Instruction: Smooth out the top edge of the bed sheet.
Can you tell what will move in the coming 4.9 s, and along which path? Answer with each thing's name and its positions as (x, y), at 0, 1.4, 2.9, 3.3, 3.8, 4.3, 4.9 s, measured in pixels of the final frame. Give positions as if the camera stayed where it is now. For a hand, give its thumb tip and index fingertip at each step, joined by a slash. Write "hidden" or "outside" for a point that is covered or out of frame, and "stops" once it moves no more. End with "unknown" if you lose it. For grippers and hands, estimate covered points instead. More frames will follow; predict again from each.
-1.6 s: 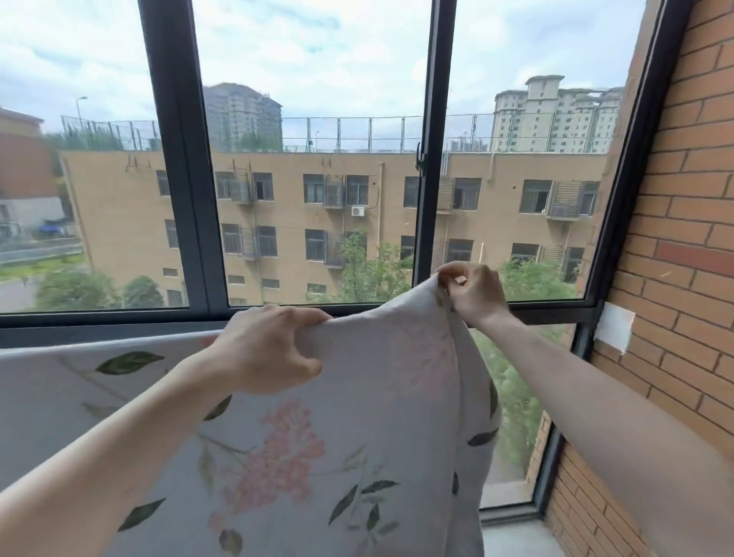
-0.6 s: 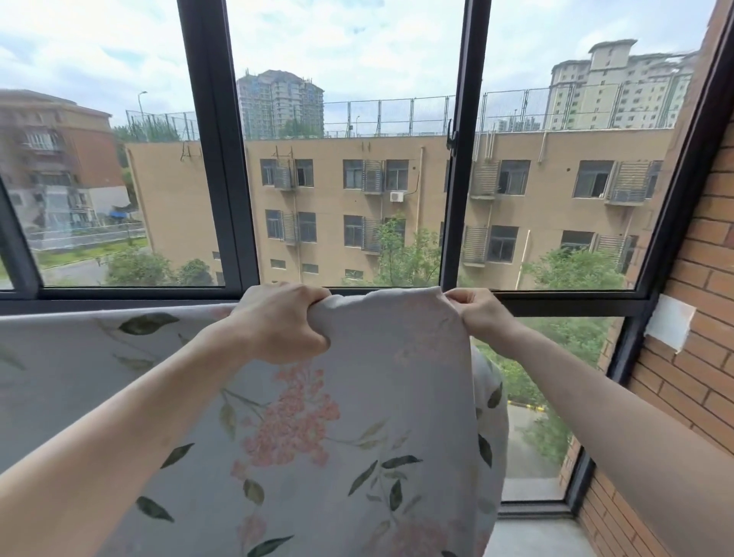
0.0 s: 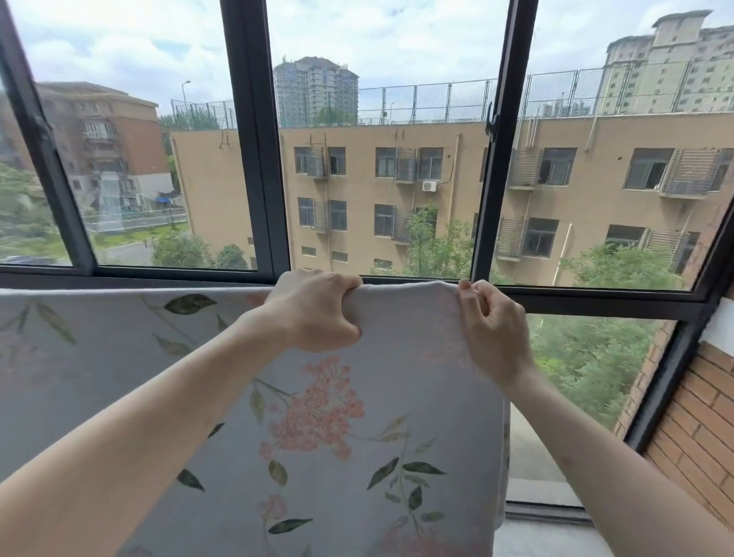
floral bed sheet: (281, 419) outside outside outside outside outside outside
left hand: (347, 323)/(349, 307) outside outside outside outside outside outside
right hand: (465, 281)/(481, 317) outside outside outside outside outside outside

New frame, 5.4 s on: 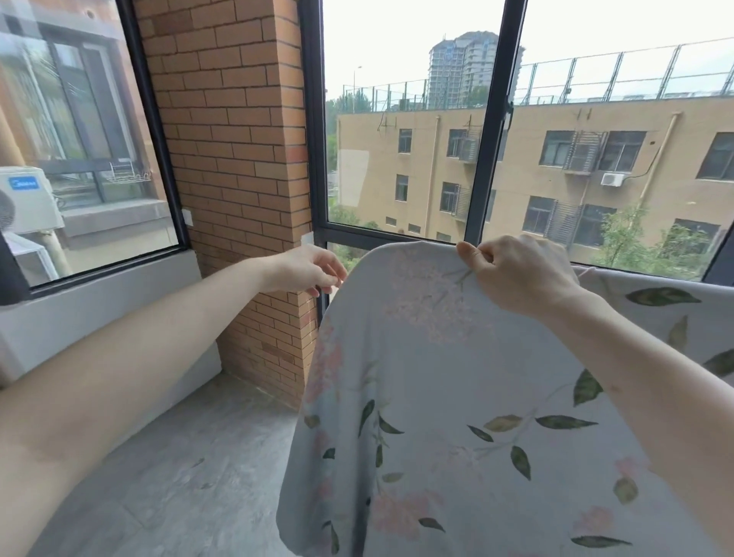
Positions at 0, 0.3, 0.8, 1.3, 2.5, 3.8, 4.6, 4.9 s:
floral bed sheet: (505, 408) (499, 411) (510, 414) (525, 421) (732, 457) outside outside outside
left hand: (337, 282)/(343, 283) (326, 324)/(328, 325) (326, 279)/(326, 287) (329, 300)/(341, 309) (732, 348)/outside outside outside outside
right hand: (464, 239)/(493, 281) (449, 240)/(480, 280) (455, 244)/(487, 284) (476, 276)/(478, 256) outside outside unknown

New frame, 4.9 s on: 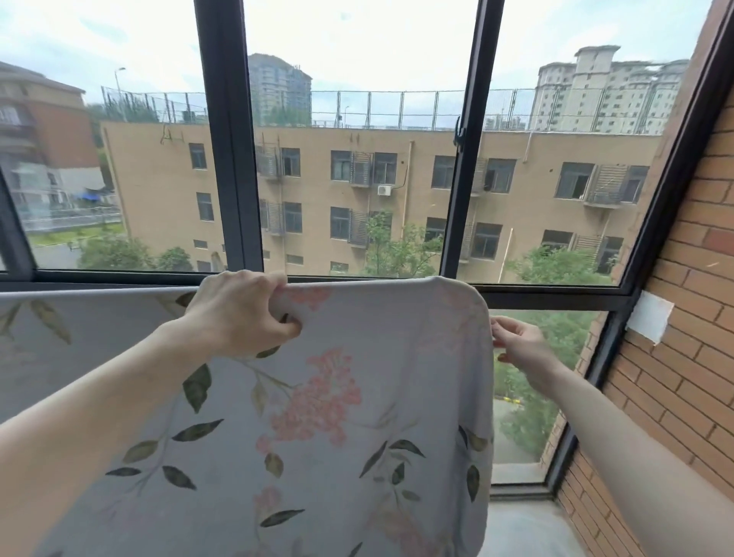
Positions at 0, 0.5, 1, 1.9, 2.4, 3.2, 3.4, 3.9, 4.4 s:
floral bed sheet: (270, 419) (273, 427) (279, 423) (234, 443) (184, 441) stops
left hand: (300, 314)/(273, 303) (303, 317)/(278, 305) (301, 320)/(277, 307) (301, 317)/(284, 305) (183, 419)/(178, 334) unknown
right hand: (488, 319)/(477, 323) (484, 284)/(480, 301) (482, 258)/(462, 268) (389, 286)/(400, 296) (305, 349)/(312, 300) outside outside outside outside

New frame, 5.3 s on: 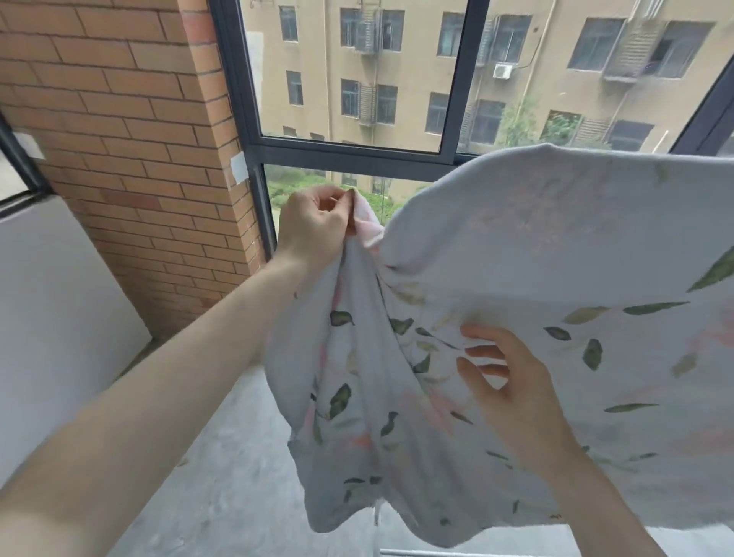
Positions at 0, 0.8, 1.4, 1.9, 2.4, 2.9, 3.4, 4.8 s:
floral bed sheet: (516, 322) (549, 359) (574, 373) (602, 380) (620, 383) (616, 380) (610, 378) (580, 389)
left hand: (349, 196)/(359, 215) (405, 231)/(418, 224) (434, 163)/(439, 176) (465, 168)/(478, 176) (475, 158)/(466, 180) (443, 226)/(458, 234) (456, 197)/(472, 205) (396, 275)/(401, 268)
right hand: (462, 361)/(463, 335) (506, 165)/(506, 146) (522, 153)/(514, 145) (592, 149)/(576, 158) (602, 138)/(581, 166) (612, 144)/(600, 193) (604, 145)/(579, 179) (496, 182)/(506, 150)

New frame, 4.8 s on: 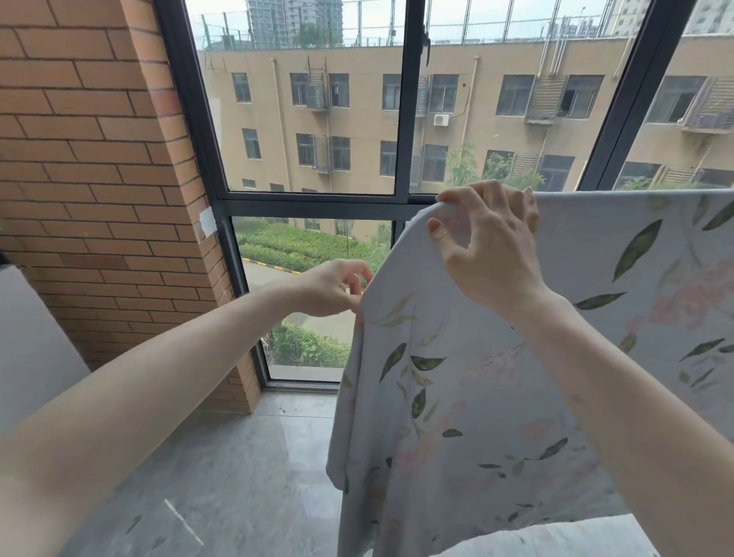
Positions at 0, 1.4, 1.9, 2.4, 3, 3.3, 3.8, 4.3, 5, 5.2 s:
floral bed sheet: (528, 373) (522, 366) (542, 364) (553, 370) (621, 347) (650, 342) outside outside outside outside
left hand: (369, 302)/(372, 295) (400, 238)/(390, 265) (381, 245)/(381, 251) (423, 235)/(441, 188) (444, 216)/(446, 207) (546, 228)/(543, 207) (722, 234)/(717, 204) outside outside outside
right hand: (437, 218)/(441, 194) (450, 186)/(440, 192) (507, 212)/(507, 186) (495, 229)/(502, 190) (648, 202)/(648, 190) (675, 214)/(677, 188) outside outside outside outside

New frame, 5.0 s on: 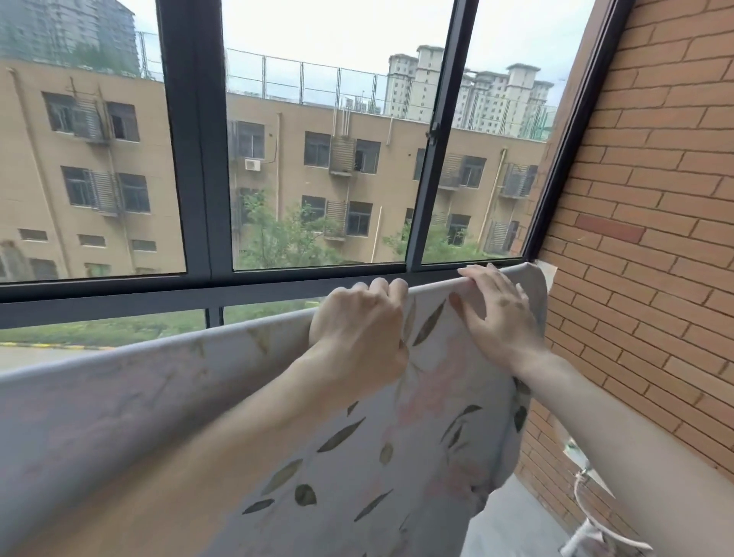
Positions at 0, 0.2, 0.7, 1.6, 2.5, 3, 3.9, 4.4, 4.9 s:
floral bed sheet: (333, 442) (374, 419) (458, 394) (457, 389) (461, 409) (471, 433) (472, 431) (448, 481) outside
left hand: (402, 318)/(396, 293) (429, 313)/(421, 291) (482, 303)/(476, 288) (492, 304)/(478, 292) (474, 249)/(455, 279) (515, 273)/(501, 290) (514, 264)/(488, 295) (507, 329)/(496, 280) outside
right hand: (455, 289)/(460, 271) (483, 286)/(478, 273) (552, 288)/(544, 273) (517, 241)/(515, 242) (526, 257)/(541, 277) (535, 298)/(534, 303) (537, 267)/(521, 290) (539, 311)/(543, 285) outside

